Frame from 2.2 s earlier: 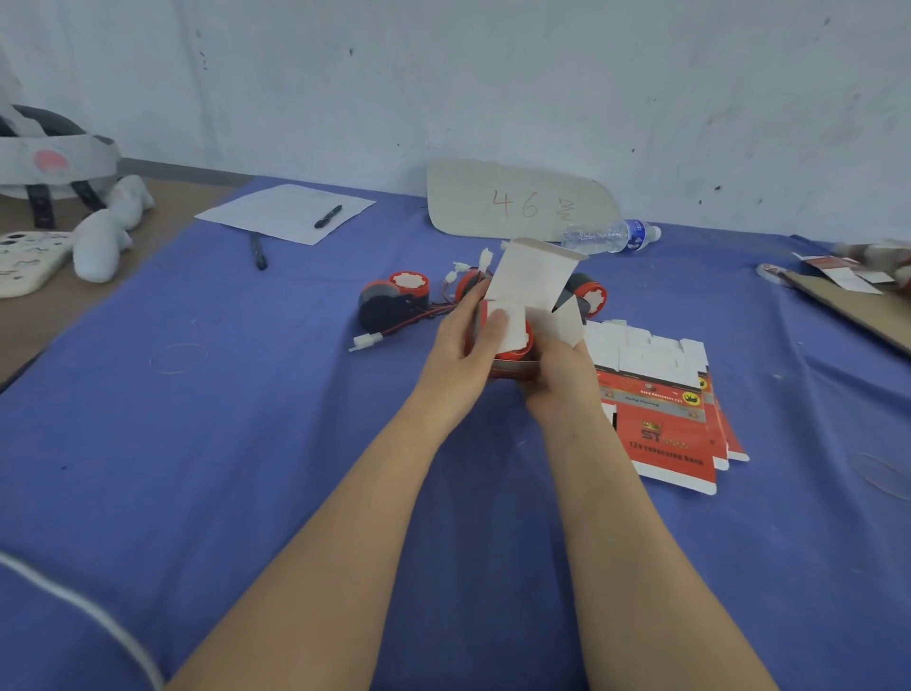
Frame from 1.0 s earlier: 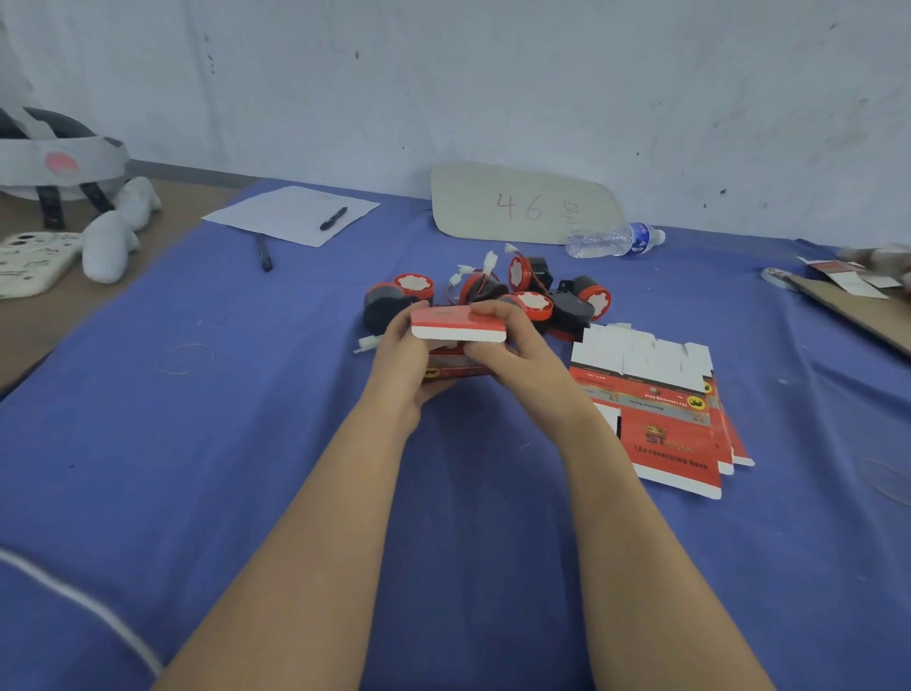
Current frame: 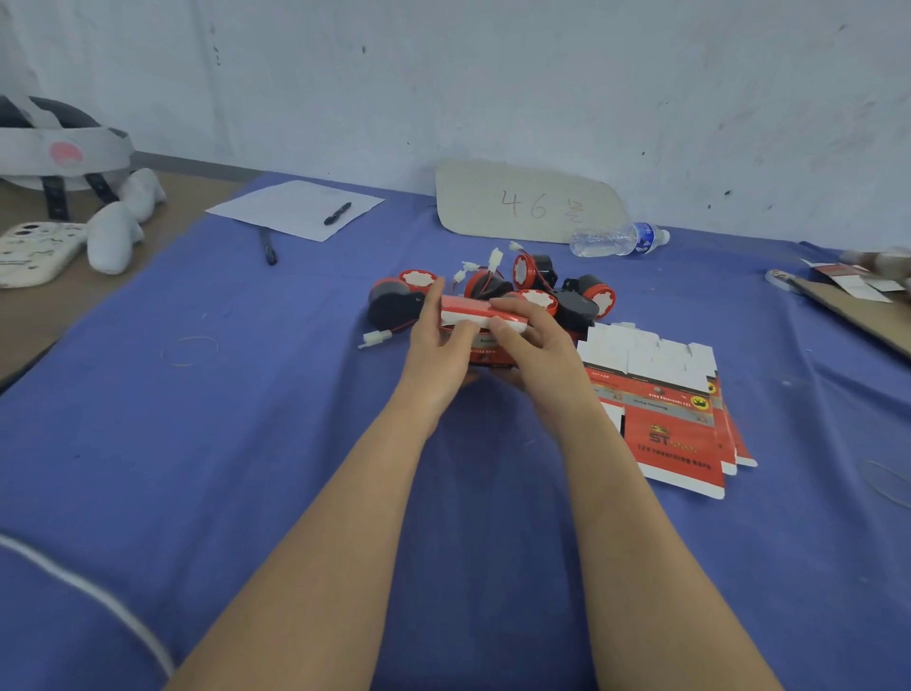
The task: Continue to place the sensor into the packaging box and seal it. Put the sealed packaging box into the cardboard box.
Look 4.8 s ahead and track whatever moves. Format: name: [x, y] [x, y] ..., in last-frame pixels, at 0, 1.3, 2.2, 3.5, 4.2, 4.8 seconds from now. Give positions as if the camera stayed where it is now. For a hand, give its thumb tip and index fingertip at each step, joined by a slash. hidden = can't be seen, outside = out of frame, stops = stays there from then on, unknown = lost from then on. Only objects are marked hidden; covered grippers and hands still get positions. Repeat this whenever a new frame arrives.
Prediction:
red and white packaging box: [652, 407] [652, 407] [652, 407] hidden [666, 395] [607, 303]
right hand: [494, 318]/[492, 297] [493, 333]/[481, 313] [510, 328]/[504, 303] unknown

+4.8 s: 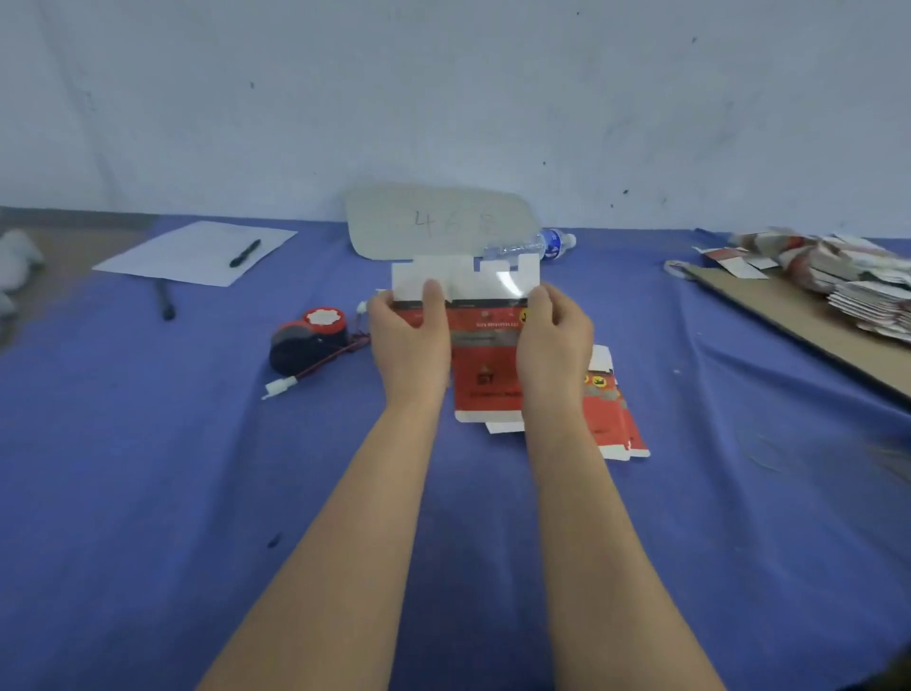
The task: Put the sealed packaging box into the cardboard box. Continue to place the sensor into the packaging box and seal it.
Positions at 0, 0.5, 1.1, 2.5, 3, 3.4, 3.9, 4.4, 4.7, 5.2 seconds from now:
red and white packaging box: [477, 331] [341, 345] [370, 367] [352, 371] [360, 370] stops
left hand: [430, 279]/[408, 290] [287, 324]/[281, 291] [322, 326]/[338, 311] [323, 359]/[326, 325] [333, 338]/[360, 327] [363, 352]/[349, 319] [353, 368]/[342, 314] [316, 332]/[329, 326] [302, 326]/[341, 322] [283, 319]/[340, 313]
right hand: [538, 296]/[518, 300] [378, 319]/[370, 312] [401, 364]/[397, 326] [367, 325]/[358, 313] [384, 354]/[368, 330] [387, 352]/[369, 334] [371, 360]/[369, 328] [363, 353]/[366, 339] [345, 364]/[361, 343] [347, 361]/[375, 346]

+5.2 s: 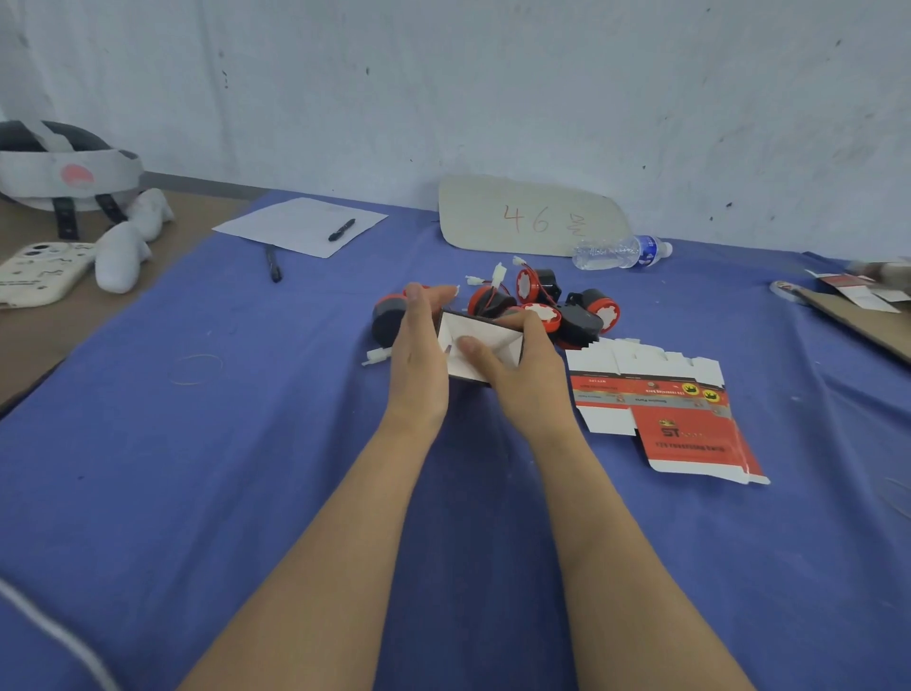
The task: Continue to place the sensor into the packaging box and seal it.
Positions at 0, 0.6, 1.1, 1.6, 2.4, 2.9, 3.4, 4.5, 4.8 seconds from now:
red and white packaging box: [477, 349] [467, 321] [461, 316] [480, 359] [490, 353] [473, 360] [481, 340] [411, 298] [443, 319]
black and red wired sensor: hidden hidden hidden hidden hidden hidden hidden [607, 287] [677, 266]
left hand: [411, 285]/[461, 287] [428, 293]/[471, 299] [445, 302]/[428, 275] [454, 294]/[450, 307] [454, 296]/[457, 288] [422, 328]/[453, 328] [421, 284]/[448, 306] [425, 290]/[398, 312] [469, 323]/[428, 326]
right hand: [462, 336]/[489, 325] [486, 315]/[492, 287] [449, 338]/[486, 279] [517, 341]/[503, 348] [487, 361]/[480, 367] [537, 335]/[521, 337] [526, 332]/[508, 345] [621, 262]/[638, 280] [687, 236]/[703, 249]

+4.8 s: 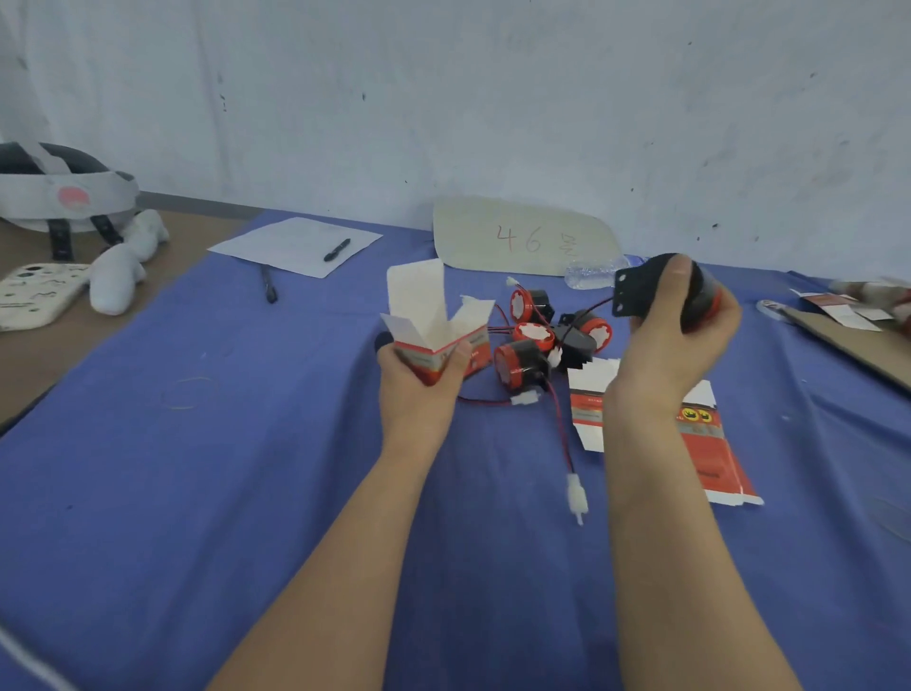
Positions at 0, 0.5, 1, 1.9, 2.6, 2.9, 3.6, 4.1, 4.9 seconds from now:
red and white packaging box: [438, 342] [423, 320] [398, 315] [456, 376] [472, 388] [475, 383] [483, 396] stops
black and red wired sensor: [666, 292] [580, 334] [517, 357] [482, 347] [473, 376] [463, 380] stops
left hand: [464, 345]/[423, 348] [406, 307]/[437, 333] [380, 308]/[382, 334] [490, 398]/[449, 375] [483, 405]/[471, 372] [475, 370]/[455, 364] [480, 376]/[448, 362] stops
right hand: [675, 263]/[691, 275] [547, 329]/[581, 310] [490, 345]/[516, 340] [460, 363]/[469, 314] [485, 357]/[488, 366] [491, 363]/[484, 372] [576, 303]/[560, 323] [553, 335]/[543, 334] [509, 358]/[497, 347]

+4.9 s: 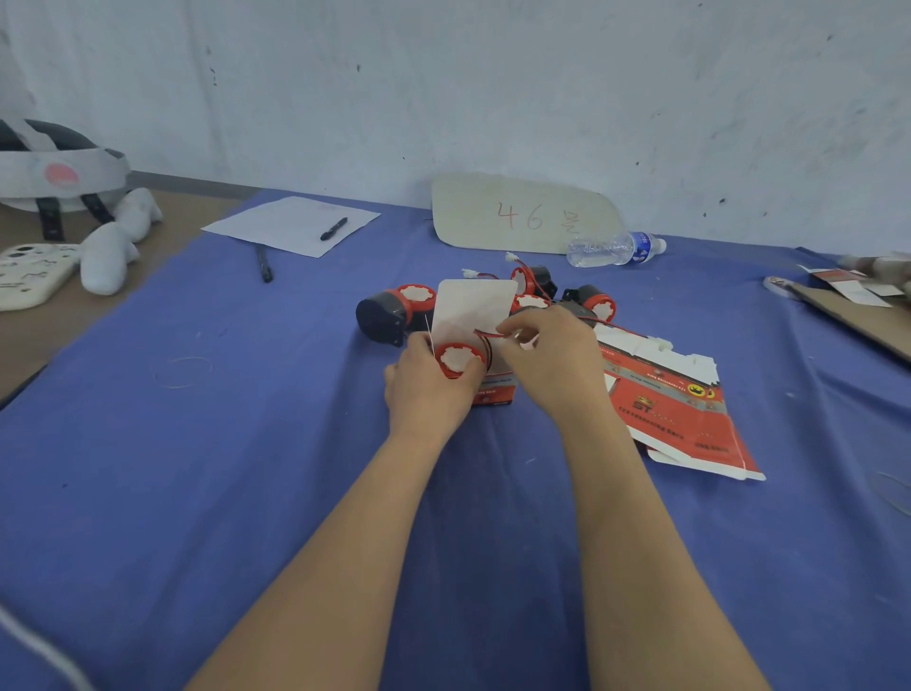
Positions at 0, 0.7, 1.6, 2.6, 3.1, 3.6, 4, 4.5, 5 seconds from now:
black and red wired sensor: [460, 360] [459, 360] [461, 360] [468, 361] [469, 363] [484, 361] [483, 365] hidden hidden
left hand: [474, 351]/[440, 339] [477, 350]/[439, 340] [475, 353]/[443, 341] [479, 359]/[450, 347] [482, 358]/[454, 344] [443, 320]/[470, 344] [473, 341]/[452, 326] [449, 347]/[444, 322] [443, 332]/[456, 338]
right hand: [508, 335]/[497, 324] [490, 349]/[502, 327] [497, 355]/[508, 325] [501, 341]/[509, 374] [495, 350]/[535, 327] [529, 359]/[548, 328] [516, 352]/[512, 326] [485, 338]/[476, 340] [489, 357]/[480, 323]

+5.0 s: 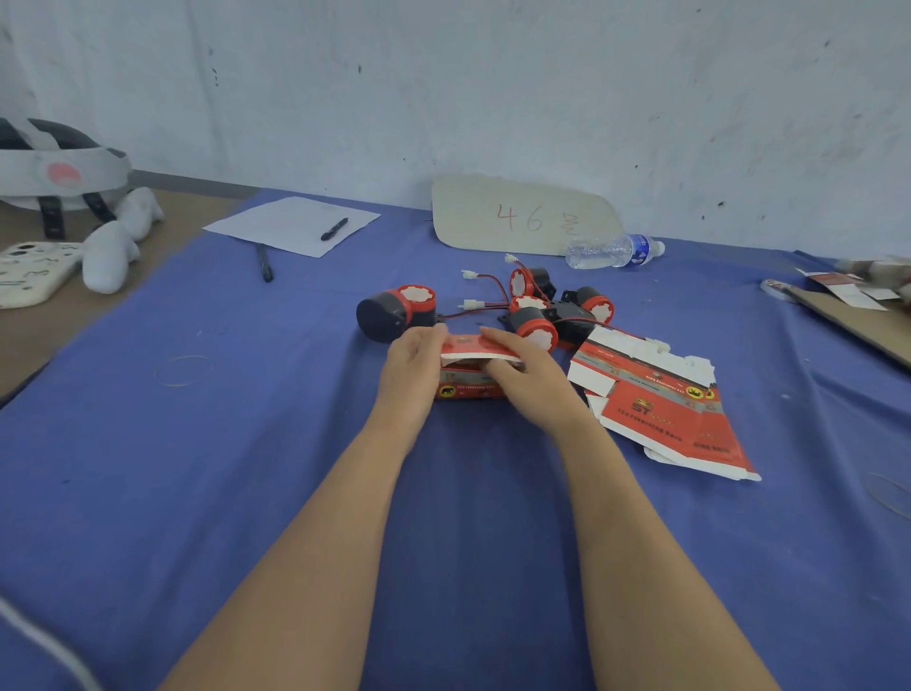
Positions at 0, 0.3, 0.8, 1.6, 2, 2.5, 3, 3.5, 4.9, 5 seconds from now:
red and white packaging box: [471, 368] [469, 369] [469, 370] [472, 338] [453, 346] [463, 348] [464, 348] [463, 343] [455, 348] [452, 349]
left hand: [443, 332]/[455, 339] [444, 346]/[440, 319] [467, 330]/[460, 332] [438, 297]/[421, 304] [458, 312]/[462, 310] [464, 311]/[457, 318] [466, 310]/[457, 316] [437, 298]/[477, 311] [435, 301]/[456, 314] [430, 300]/[436, 315]
right hand: [488, 357]/[479, 324] [485, 347]/[474, 329] [465, 360]/[473, 334] [495, 306]/[479, 324] [484, 314]/[467, 356] [481, 311]/[458, 329] [499, 307]/[475, 344] [529, 320]/[512, 352] [492, 319]/[507, 306] [487, 314]/[492, 303]

